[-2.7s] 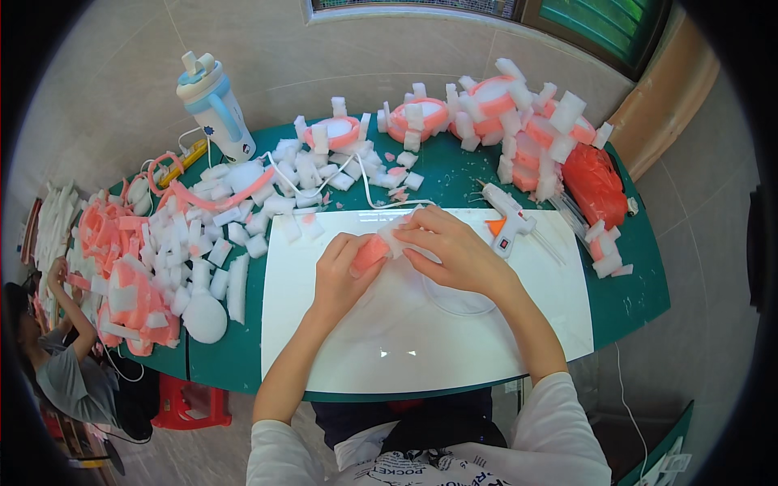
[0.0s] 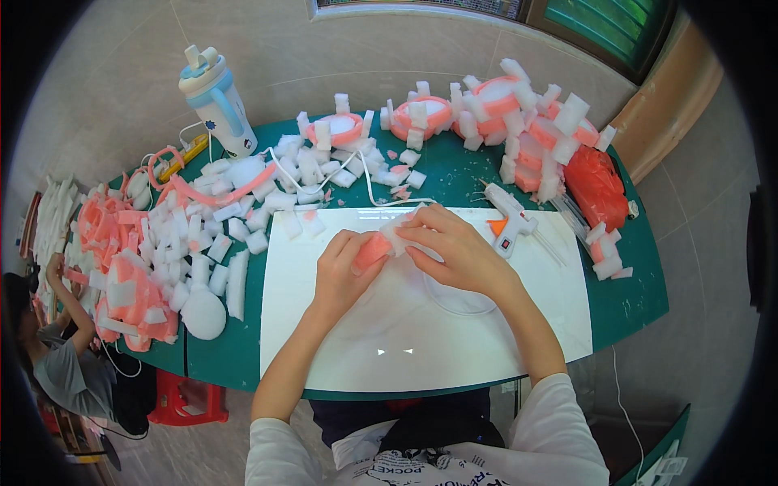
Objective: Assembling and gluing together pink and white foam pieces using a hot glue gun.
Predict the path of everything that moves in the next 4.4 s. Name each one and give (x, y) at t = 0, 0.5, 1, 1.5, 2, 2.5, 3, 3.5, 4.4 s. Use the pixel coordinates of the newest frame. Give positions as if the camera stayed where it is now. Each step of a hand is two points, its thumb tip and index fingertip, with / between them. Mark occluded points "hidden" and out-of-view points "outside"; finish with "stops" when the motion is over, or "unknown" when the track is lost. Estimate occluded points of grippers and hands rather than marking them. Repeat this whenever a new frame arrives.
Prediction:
right hand: (413, 254)/(403, 238) (413, 254)/(403, 238) (413, 254)/(404, 237) (413, 254)/(402, 237) (413, 253)/(403, 238) (414, 255)/(403, 237) (413, 256)/(403, 238) (408, 258)/(395, 233) (409, 252)/(397, 223)

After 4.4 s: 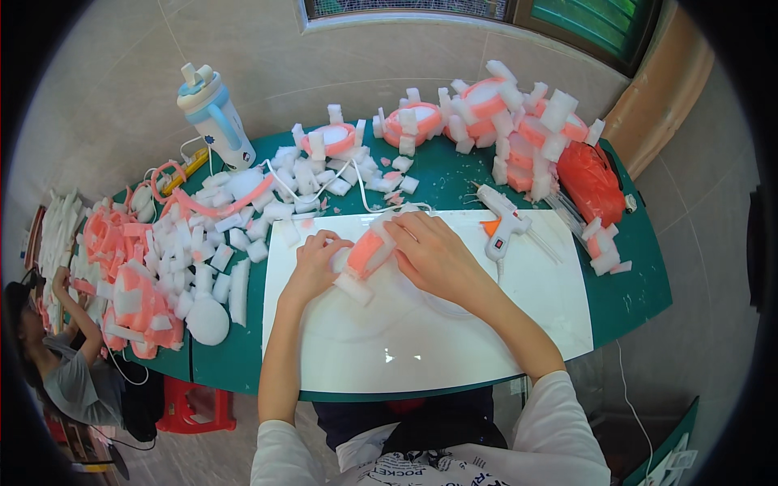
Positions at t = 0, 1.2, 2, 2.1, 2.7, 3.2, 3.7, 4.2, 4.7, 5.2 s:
pink foam ring with white foam inserts: (367, 253) (381, 232) (342, 240) (345, 241) (354, 239) (361, 238) (363, 236) (365, 235) (371, 236) (365, 236)
white hot glue gun: (504, 215) (504, 215) (504, 215) (504, 215) (504, 215) (504, 215) (504, 215) (507, 213) (516, 207) (478, 222)
left hand: (348, 273)/(350, 249) (358, 264)/(353, 242) (327, 243)/(320, 217) (326, 248)/(324, 221) (344, 247)/(347, 227) (349, 249)/(344, 219) (348, 248)/(342, 225) (349, 243)/(348, 221) (355, 243)/(353, 223) (356, 246)/(343, 212)
right hand: (402, 255)/(387, 228) (420, 235)/(420, 202) (377, 271)/(378, 253) (377, 269)/(377, 255) (381, 268)/(383, 266) (380, 273)/(394, 284) (418, 308)/(427, 314) (488, 244)/(511, 243) (507, 232)/(507, 239) (475, 276)/(459, 249)

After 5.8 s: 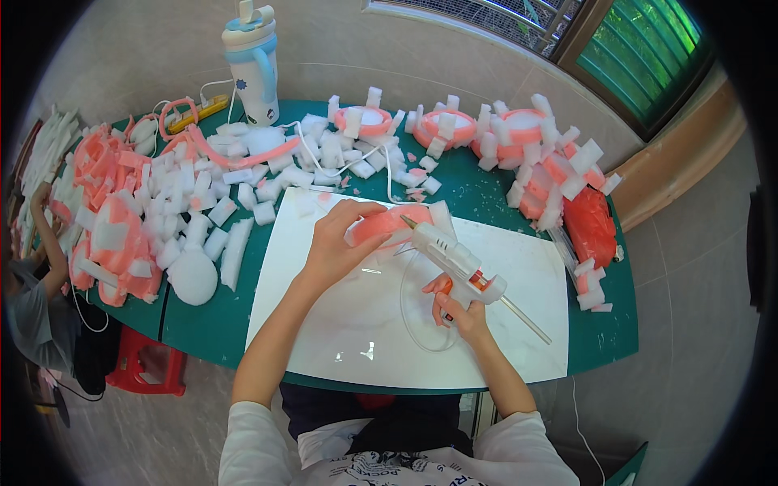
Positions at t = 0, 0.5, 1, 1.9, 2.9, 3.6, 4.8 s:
white hot glue gun: (456, 262) (454, 262) (457, 263) (533, 233) (519, 243) stops
small white foam block: (247, 196) (247, 196) (247, 196) (247, 196) (247, 196) (229, 192) (403, 213)
right hand: (436, 297)/(436, 291) (435, 295)/(439, 291) (437, 298)/(442, 293) (529, 245)/(518, 236) (332, 233)/(326, 195) (241, 208)/(238, 202) (419, 234)/(412, 213)

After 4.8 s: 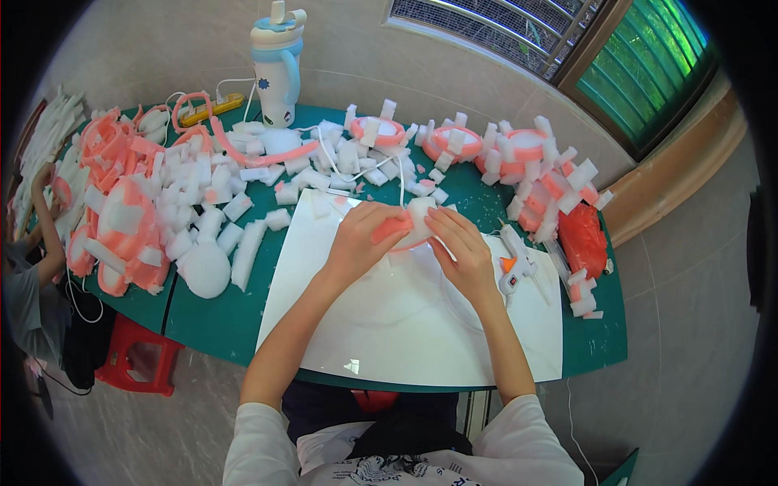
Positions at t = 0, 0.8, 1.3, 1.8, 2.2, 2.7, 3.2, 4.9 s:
small white foam block: (421, 219) (424, 228) (426, 235) (421, 234) (419, 233) (421, 233) hidden hidden
left hand: (402, 234)/(401, 216) (406, 242)/(403, 223) (406, 246)/(403, 229) (399, 245)/(399, 227) (397, 243)/(396, 229) (397, 244)/(395, 231) (396, 243)/(392, 230) (398, 244)/(382, 238)

